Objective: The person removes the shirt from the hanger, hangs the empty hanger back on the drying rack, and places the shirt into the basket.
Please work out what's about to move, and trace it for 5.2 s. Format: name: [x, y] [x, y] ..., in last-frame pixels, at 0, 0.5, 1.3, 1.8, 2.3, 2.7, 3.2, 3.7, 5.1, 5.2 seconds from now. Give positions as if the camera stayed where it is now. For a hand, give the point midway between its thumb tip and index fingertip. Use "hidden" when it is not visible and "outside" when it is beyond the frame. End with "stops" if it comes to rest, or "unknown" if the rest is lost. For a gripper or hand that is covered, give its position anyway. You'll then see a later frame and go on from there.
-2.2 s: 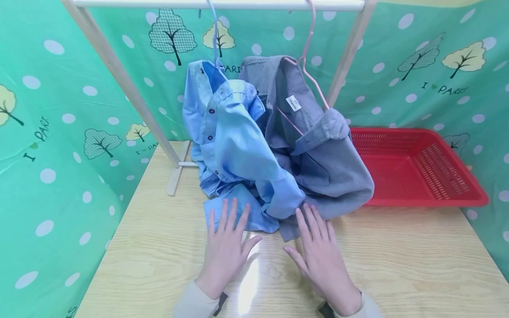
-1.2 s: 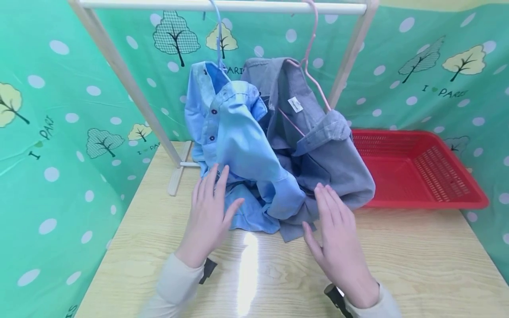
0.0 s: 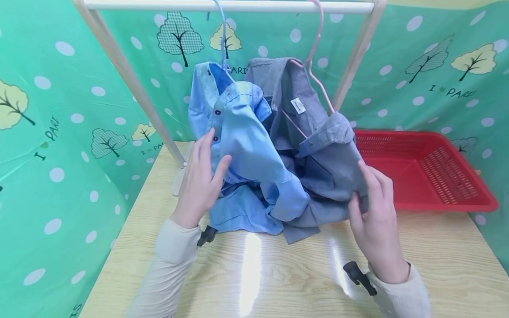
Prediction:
light blue button-up shirt: [243, 151] [243, 151] [243, 151] [246, 151] [247, 150] [247, 149] [248, 149] [249, 148] [254, 172] [254, 175]
blue wire hanger: [227, 77] [227, 77] [227, 77] [228, 77] [229, 76] [230, 74] [231, 71] [232, 67] [237, 102] [239, 107]
left hand: [217, 141] [217, 119] [231, 90] [238, 87] [243, 86] [245, 86] [246, 83] [247, 79] [258, 123] [259, 127]

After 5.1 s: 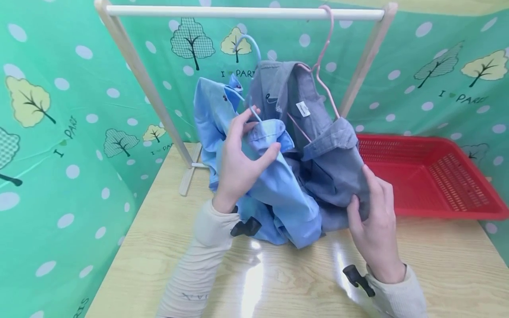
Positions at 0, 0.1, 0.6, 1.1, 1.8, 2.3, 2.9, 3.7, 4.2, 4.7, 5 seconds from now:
light blue button-up shirt: [261, 172] [261, 175] [264, 180] [253, 181] [253, 185] [255, 188] [255, 190] stops
blue wire hanger: [246, 105] [247, 110] [252, 130] [255, 144] [255, 154] [252, 157] [250, 160] [250, 164] [249, 169] [248, 172] [247, 173]
left hand: [265, 125] [266, 129] [272, 146] [278, 158] [276, 166] [270, 170] [236, 168] [210, 150] [211, 164] [217, 168] [223, 167]
right hand: [360, 183] [359, 184] [362, 190] [310, 197] [294, 200] [296, 199] [299, 198] stops

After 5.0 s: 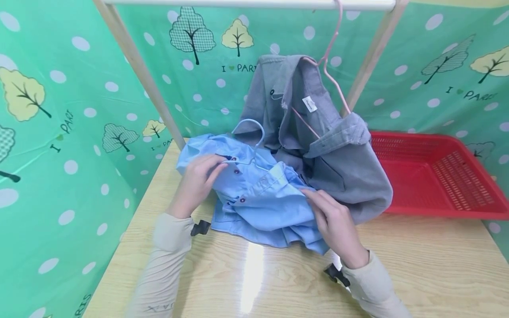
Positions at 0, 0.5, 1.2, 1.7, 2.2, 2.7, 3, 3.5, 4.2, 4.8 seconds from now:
blue wire hanger: [249, 170] [248, 171] [247, 173] [241, 166] [216, 158] [214, 155] [214, 152] [217, 154] [223, 162] [230, 170]
left hand: [224, 164] [237, 164] [244, 166] [238, 159] [211, 148] [205, 143] [203, 140] [207, 142] [214, 150] [223, 160]
right hand: [304, 198] [302, 198] [298, 198] [303, 199] [318, 202] [315, 208] [314, 211] [310, 217] [307, 216] [317, 203]

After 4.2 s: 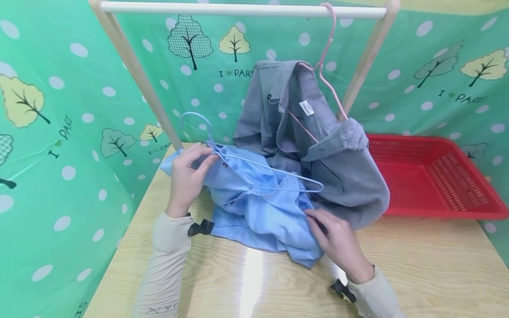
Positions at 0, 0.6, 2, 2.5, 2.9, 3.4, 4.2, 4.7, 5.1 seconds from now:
blue wire hanger: [221, 165] [228, 173] [248, 187] [256, 189] [263, 187] [268, 187] [277, 188] [285, 176] [290, 150]
left hand: [213, 154] [221, 164] [244, 174] [235, 169] [226, 168] [214, 167] [201, 168] [198, 169] [210, 177]
right hand: [305, 218] [315, 205] [291, 213] [303, 214] [311, 217] [320, 221] [333, 225] [340, 219] [340, 203]

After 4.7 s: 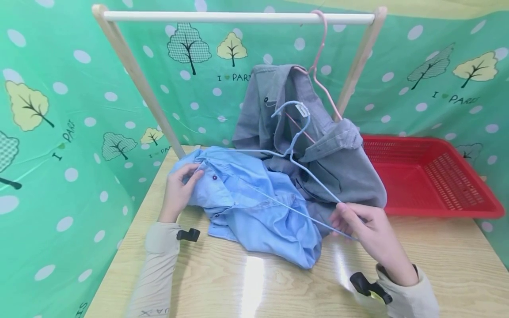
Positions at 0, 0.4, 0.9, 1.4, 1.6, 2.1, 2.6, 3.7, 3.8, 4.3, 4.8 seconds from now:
blue wire hanger: [282, 177] [287, 151] [281, 122] [279, 101] [278, 96] [282, 91] [281, 96] [283, 107] stops
left hand: [197, 170] [209, 178] [222, 186] [233, 198] [240, 205] [243, 204] [228, 190] [228, 186] [227, 186] [226, 189] [224, 189]
right hand: [336, 217] [334, 202] [325, 177] [315, 157] [313, 152] [311, 141] [310, 149] [256, 201] [251, 205] [249, 211] [249, 214]

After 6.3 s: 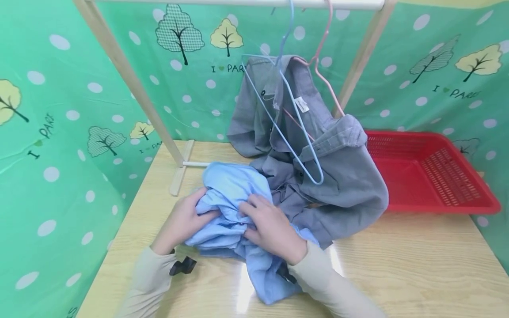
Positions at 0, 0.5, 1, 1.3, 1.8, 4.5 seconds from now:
light blue button-up shirt: [241, 221] [254, 232] [266, 242] [278, 241] [300, 243] [447, 184]
left hand: [215, 203] [231, 214] [259, 229] [271, 234] [281, 224] [259, 214]
right hand: [242, 223] [254, 214] [270, 226] [285, 225] [310, 228] [486, 151]

